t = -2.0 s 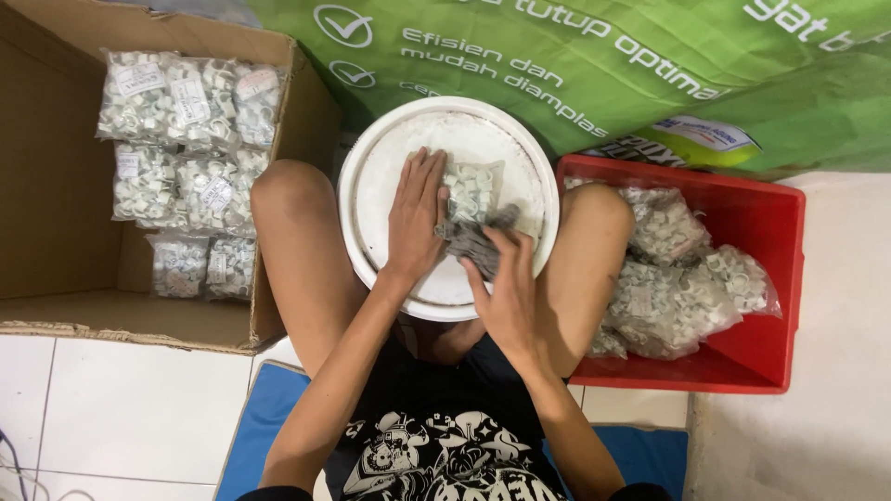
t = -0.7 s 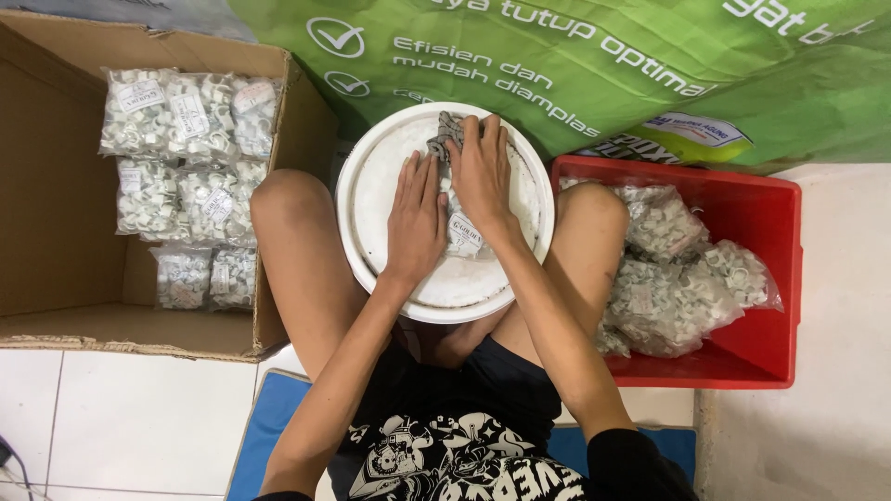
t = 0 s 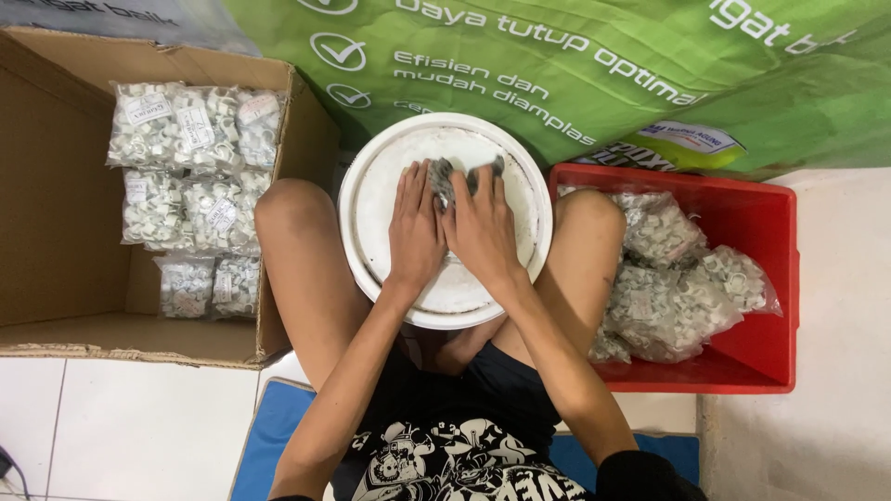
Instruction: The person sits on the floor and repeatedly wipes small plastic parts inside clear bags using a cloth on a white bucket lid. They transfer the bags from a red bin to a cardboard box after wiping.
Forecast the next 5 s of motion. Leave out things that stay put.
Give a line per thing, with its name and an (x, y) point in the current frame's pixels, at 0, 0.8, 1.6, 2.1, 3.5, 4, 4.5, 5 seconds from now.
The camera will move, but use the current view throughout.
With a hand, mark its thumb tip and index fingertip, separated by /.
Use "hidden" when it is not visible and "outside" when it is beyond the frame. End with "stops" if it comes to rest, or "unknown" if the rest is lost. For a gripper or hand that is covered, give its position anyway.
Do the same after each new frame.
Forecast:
gray striped cloth: (459, 180) (474, 243) (470, 241) (470, 218) (456, 160) (466, 188) (467, 237) (478, 266)
right hand: (452, 207)/(455, 184) (463, 269)/(466, 259) (455, 263)/(460, 234) (459, 227)/(460, 211) (455, 181)/(451, 164) (465, 215)/(457, 192) (471, 268)/(463, 245) (476, 290)/(471, 263)

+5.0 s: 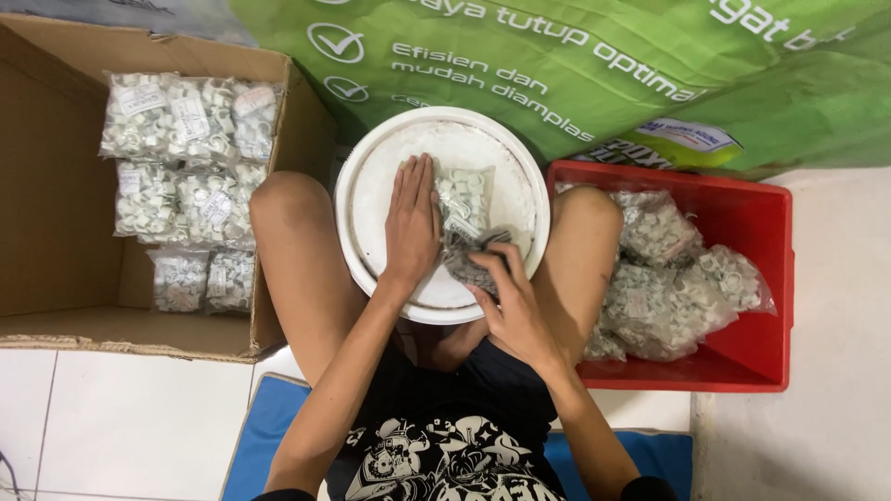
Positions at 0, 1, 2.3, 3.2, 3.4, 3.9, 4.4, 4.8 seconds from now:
gray striped cloth: (475, 260) (466, 155) (462, 185) (471, 251) (469, 265) (465, 234) (475, 229) (468, 214)
right hand: (472, 285)/(468, 257) (459, 168)/(470, 148) (460, 207)/(456, 182) (469, 274)/(465, 258) (474, 289)/(461, 273) (479, 270)/(454, 257) (453, 247)/(479, 208) (460, 225)/(461, 198)

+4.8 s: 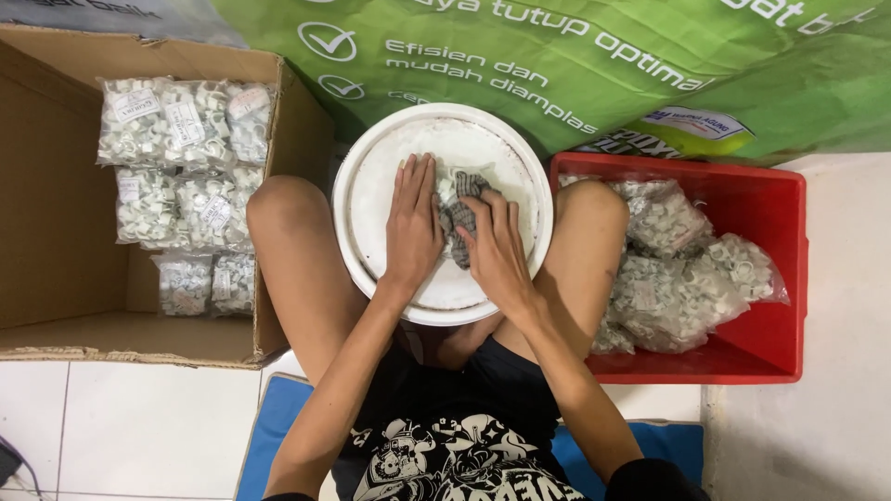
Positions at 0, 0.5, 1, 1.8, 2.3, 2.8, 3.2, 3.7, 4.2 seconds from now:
gray striped cloth: (468, 214) (460, 167) (455, 154) (465, 201) (473, 250) (472, 261) (468, 220) (468, 173) (464, 151)
right hand: (460, 226)/(460, 198) (455, 166)/(459, 155) (455, 160)/(450, 153) (459, 213)/(459, 209) (466, 264)/(466, 256) (465, 275)/(464, 266) (459, 233)/(460, 226) (452, 179)/(457, 170) (447, 157)/(454, 149)

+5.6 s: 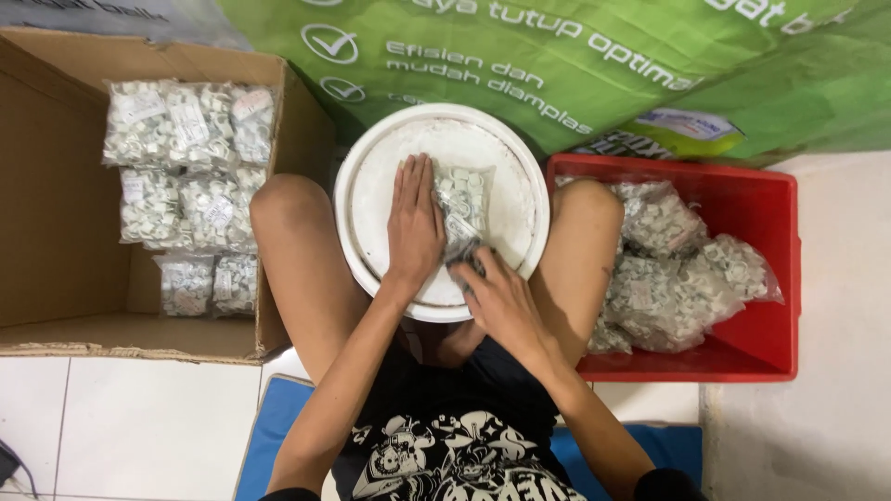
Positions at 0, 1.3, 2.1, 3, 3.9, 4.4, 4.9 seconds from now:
gray striped cloth: (469, 263) (460, 174) (458, 169) (464, 226) (465, 273) (463, 220) (461, 166)
right hand: (466, 286)/(454, 273) (463, 178)/(457, 157) (463, 177)/(455, 157) (469, 242)/(459, 220) (463, 293)/(455, 269) (462, 240)/(459, 213) (460, 170)/(464, 150)

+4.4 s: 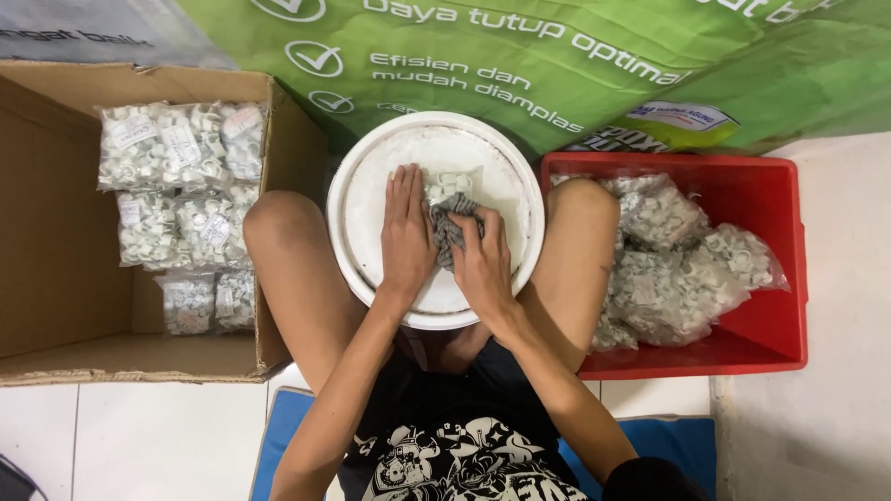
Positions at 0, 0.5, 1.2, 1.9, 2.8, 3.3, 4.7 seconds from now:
gray striped cloth: (457, 225) (452, 171) (452, 174) (466, 229) (463, 252) (458, 220) (454, 197)
right hand: (457, 245)/(452, 219) (452, 176)/(454, 155) (452, 184)/(452, 161) (469, 242)/(468, 216) (465, 271)/(460, 245) (458, 236)/(454, 213) (457, 206)/(447, 190)

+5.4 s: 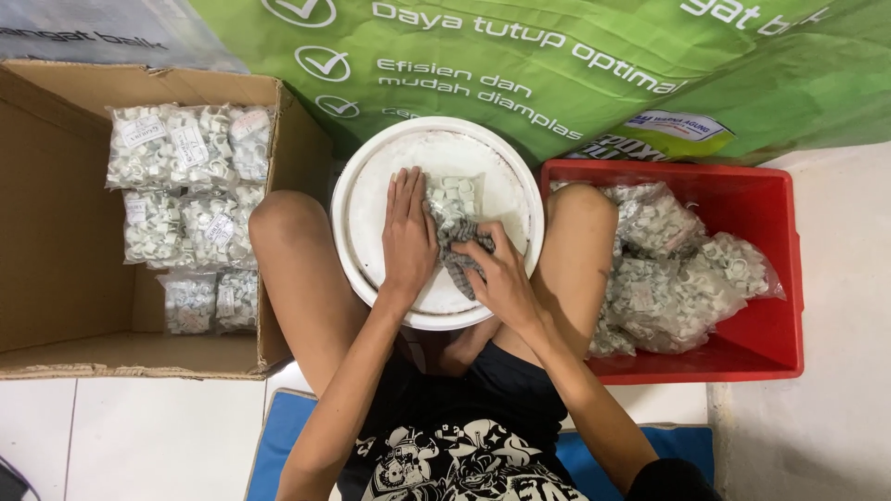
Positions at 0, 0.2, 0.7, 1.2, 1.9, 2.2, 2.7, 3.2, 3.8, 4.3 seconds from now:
gray striped cloth: (465, 252) (464, 269) (471, 253) (461, 222) (456, 161) (455, 162) (453, 189) (459, 230) (463, 266) (458, 279)
right hand: (469, 264)/(456, 253) (473, 281)/(457, 273) (466, 261)/(465, 242) (457, 233)/(456, 212) (453, 166)/(456, 148) (453, 166)/(458, 147) (455, 197)/(454, 176) (459, 243)/(453, 221) (464, 284)/(460, 261) (463, 299)/(454, 282)

